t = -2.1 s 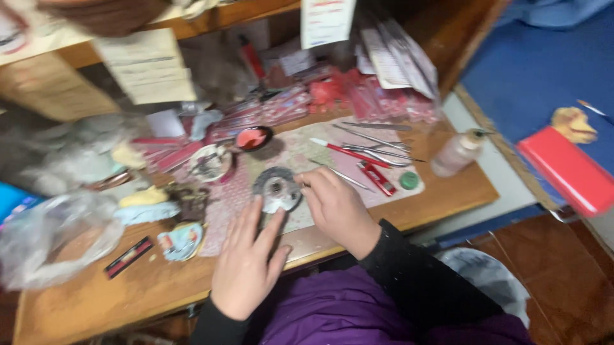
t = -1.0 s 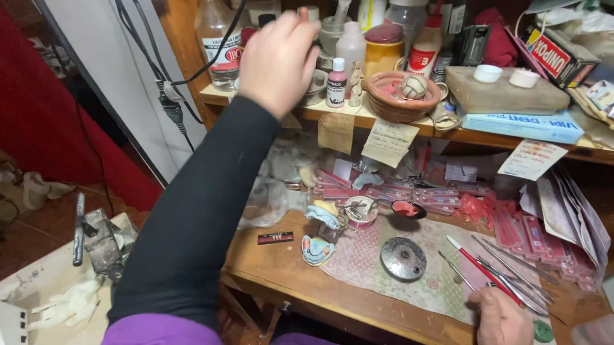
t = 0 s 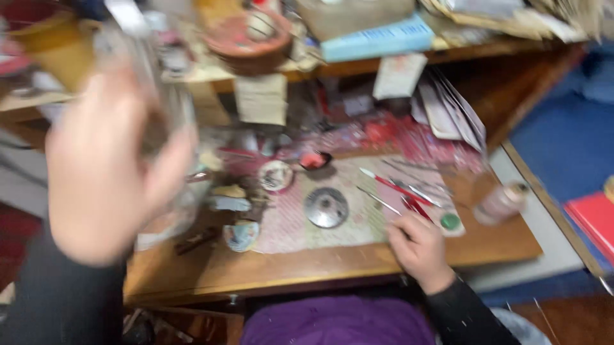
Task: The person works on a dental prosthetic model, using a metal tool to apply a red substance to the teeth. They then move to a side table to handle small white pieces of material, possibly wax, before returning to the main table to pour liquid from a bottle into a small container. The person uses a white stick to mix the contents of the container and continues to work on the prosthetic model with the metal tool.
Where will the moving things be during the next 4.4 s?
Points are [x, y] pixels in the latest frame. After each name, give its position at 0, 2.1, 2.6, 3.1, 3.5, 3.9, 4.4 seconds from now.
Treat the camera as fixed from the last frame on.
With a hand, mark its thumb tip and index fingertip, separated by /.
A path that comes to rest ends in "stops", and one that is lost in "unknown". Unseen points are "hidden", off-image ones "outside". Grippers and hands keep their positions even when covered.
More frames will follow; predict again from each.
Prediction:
small glass jar: [165, 120] [280, 232] stops
syringe with white plunger: [139, 43] [401, 209] stops
clear plastic bottle with red label: hidden outside [407, 328] [327, 328] [330, 314] [324, 310] [329, 317]
red bottle cap: hidden hidden [422, 319] [376, 320] [328, 321] [265, 322] [267, 324]
left hand: [197, 135]/[167, 119] [287, 246]/[267, 228] outside/[355, 324] [281, 337]/[301, 329] outside [282, 334]/[265, 310] outside/[281, 337]
right hand: [388, 229]/[391, 226] outside outside/[392, 308] outside/[329, 329] [330, 344]/[321, 273] outside/[318, 273] outside/[323, 272]

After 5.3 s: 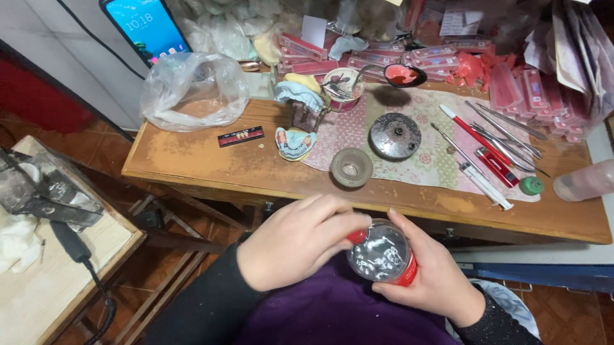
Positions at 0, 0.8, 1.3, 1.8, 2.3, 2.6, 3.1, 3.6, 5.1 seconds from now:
clear plastic bottle with red label: [382, 255] [416, 201] [409, 199] [408, 197] [409, 197] [409, 196] [408, 196] [408, 196] [389, 265]
red bottle cap: [357, 235] [339, 243] [338, 244] [338, 244] [339, 244] [339, 243] [338, 243] [339, 244] hidden
left hand: [350, 253]/[361, 222] [351, 262]/[335, 237] stops
right hand: [378, 289]/[392, 212] [407, 234]/[430, 156] [403, 232]/[420, 156] [405, 230]/[420, 154] [407, 230]/[422, 156] [410, 230]/[426, 157] [408, 230]/[424, 156] [410, 230]/[426, 157] [451, 320]/[467, 246]

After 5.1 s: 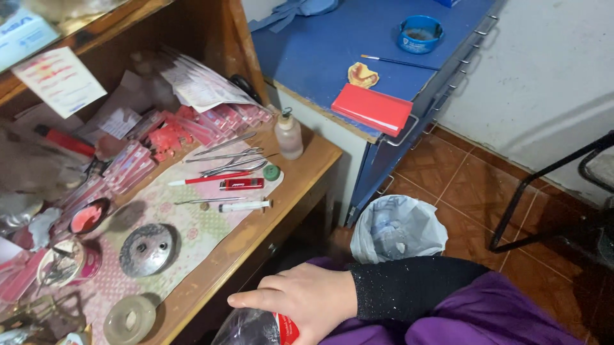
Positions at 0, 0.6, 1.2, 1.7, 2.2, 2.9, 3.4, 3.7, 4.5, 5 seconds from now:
small glass jar: [129, 320] [129, 320] [129, 320] [129, 320] [129, 320] [129, 320] [129, 320] [142, 324] [136, 322] [134, 332]
syringe with white plunger: [245, 206] [245, 206] [245, 206] [245, 206] [245, 206] [263, 213] [185, 288] [170, 308] [176, 303] [192, 259]
clear plastic bottle with red label: [257, 330] [335, 311] outside [225, 46] [199, 93] hidden hidden hidden hidden hidden
right hand: outside/[235, 299] [374, 329]/[312, 292] [350, 23]/outside [273, 7]/outside unknown

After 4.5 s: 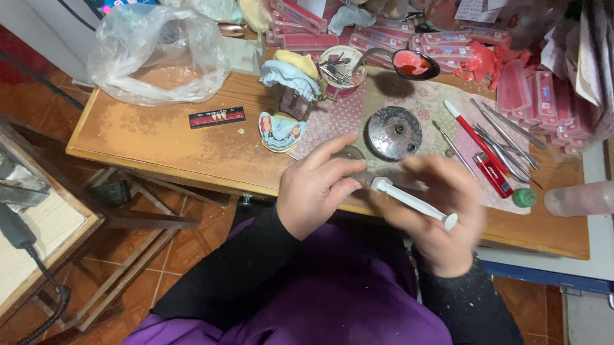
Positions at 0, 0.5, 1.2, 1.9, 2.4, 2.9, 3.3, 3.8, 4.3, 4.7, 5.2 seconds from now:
syringe with white plunger: [393, 192] [436, 180] [480, 156] [450, 144] [412, 171] [378, 178] [392, 183] [430, 175] [491, 160] [475, 153] [438, 149]
left hand: [357, 185]/[360, 166] [362, 183]/[356, 144] [365, 182]/[355, 141] [365, 184]/[353, 141] [364, 183]/[354, 145] [358, 183]/[357, 161] [357, 184]/[359, 162] [363, 184]/[353, 143] stops
right hand: [393, 207]/[420, 177] [424, 181]/[428, 170] [480, 155]/[488, 146] [455, 148]/[497, 148] [429, 169]/[455, 171] [390, 190]/[416, 190] [416, 208]/[461, 188] [420, 177]/[449, 164] [489, 159]/[519, 155] [460, 156]/[573, 158] [453, 144]/[478, 147]

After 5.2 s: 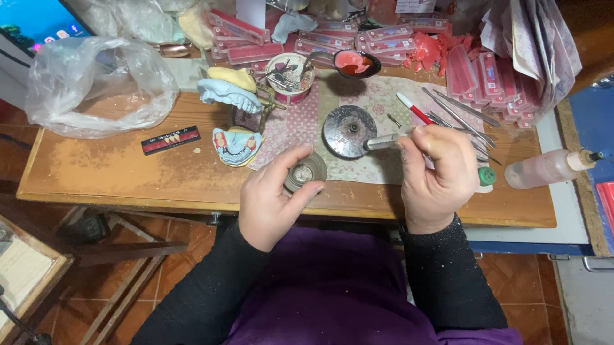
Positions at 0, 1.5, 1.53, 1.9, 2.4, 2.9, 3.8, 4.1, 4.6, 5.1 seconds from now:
syringe with white plunger: [391, 141] [352, 174] [358, 172] [397, 160] [436, 141] [409, 140] [321, 174] [327, 178] [348, 178] [389, 164]
left hand: [320, 184]/[305, 148] [319, 186]/[311, 161] [320, 186]/[310, 159] [321, 186]/[306, 150] [322, 185]/[305, 150] [320, 187]/[305, 152] [317, 187]/[311, 163] [317, 187]/[309, 166] [318, 186]/[312, 165] [321, 186]/[305, 149]
right hand: [399, 135]/[420, 135] [346, 182]/[361, 164] [351, 179]/[369, 163] [390, 162]/[418, 149] [429, 142]/[460, 132] [405, 145]/[460, 132] [328, 182]/[337, 176] [340, 181]/[353, 174] [340, 199]/[376, 149] [382, 169]/[425, 147]

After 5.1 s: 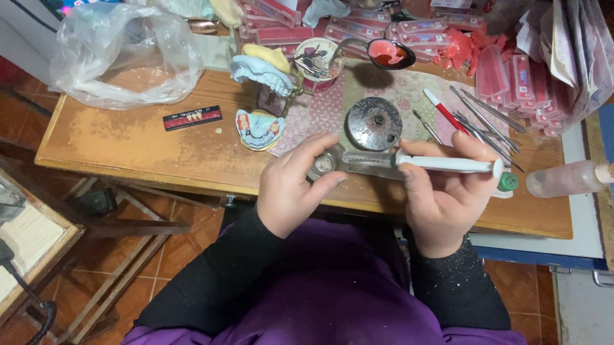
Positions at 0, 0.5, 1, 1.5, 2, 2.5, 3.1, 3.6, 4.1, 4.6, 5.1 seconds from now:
small glass jar: [325, 162] [328, 163] [330, 164] [327, 164] [334, 174] [336, 179] [337, 179] [327, 165] [330, 167] [329, 167] [335, 178]
syringe with white plunger: [417, 162] [466, 144] [440, 143] [425, 141] [345, 182] [349, 188] [352, 188] [445, 147] [448, 142] [411, 133] [353, 182]
left hand: [344, 177]/[332, 137] [344, 177]/[332, 140] [344, 179]/[332, 142] [343, 177]/[329, 138] [343, 193]/[343, 152] [346, 199]/[352, 156] [342, 202]/[356, 160] [342, 187]/[330, 130] [343, 187]/[330, 132] [342, 189]/[330, 135] [344, 197]/[347, 151]
right hand: [408, 166]/[458, 147] [457, 144]/[513, 136] [438, 147]/[494, 143] [443, 144]/[458, 141] [373, 210]/[362, 194] [372, 228]/[369, 208] [381, 231]/[362, 203] [459, 152]/[485, 145] [451, 142]/[499, 122] [434, 128]/[453, 126] [375, 209]/[372, 195]

